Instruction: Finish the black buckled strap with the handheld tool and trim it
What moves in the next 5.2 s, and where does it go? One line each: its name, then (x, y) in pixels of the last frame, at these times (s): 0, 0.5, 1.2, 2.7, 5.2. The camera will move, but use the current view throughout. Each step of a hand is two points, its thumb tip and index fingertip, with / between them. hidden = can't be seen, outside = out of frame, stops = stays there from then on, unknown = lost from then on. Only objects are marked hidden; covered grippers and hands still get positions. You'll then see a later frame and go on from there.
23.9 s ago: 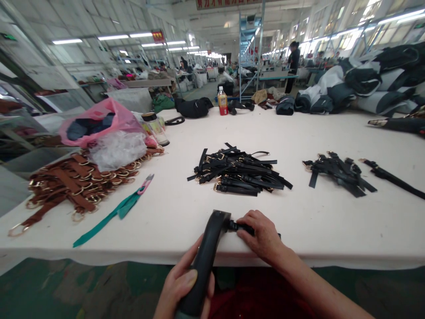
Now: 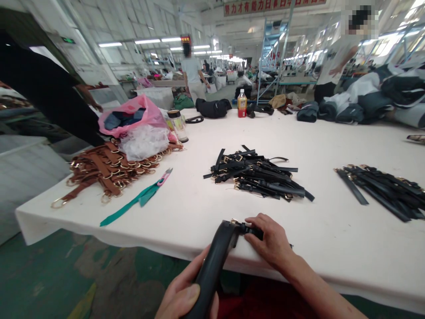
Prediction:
black handheld tool: (212, 267) (209, 263) (214, 267) (236, 265) hidden
left hand: (198, 273)/(213, 246) (202, 258)/(213, 233) (204, 270)/(214, 239) (232, 279)/(228, 244) unknown
right hand: (250, 234)/(245, 223) (250, 235)/(243, 223) (250, 234)/(248, 229) (256, 222)/(251, 224) (257, 235)/(256, 233)

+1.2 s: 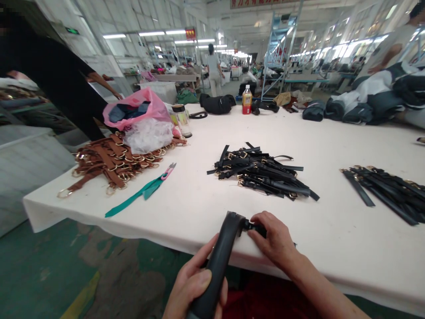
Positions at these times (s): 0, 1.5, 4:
black handheld tool: (218, 261) (241, 260) hidden
left hand: (209, 264)/(218, 234) (237, 274)/(232, 240) unknown
right hand: (253, 231)/(251, 226) (260, 219)/(255, 221) (260, 232)/(259, 230)

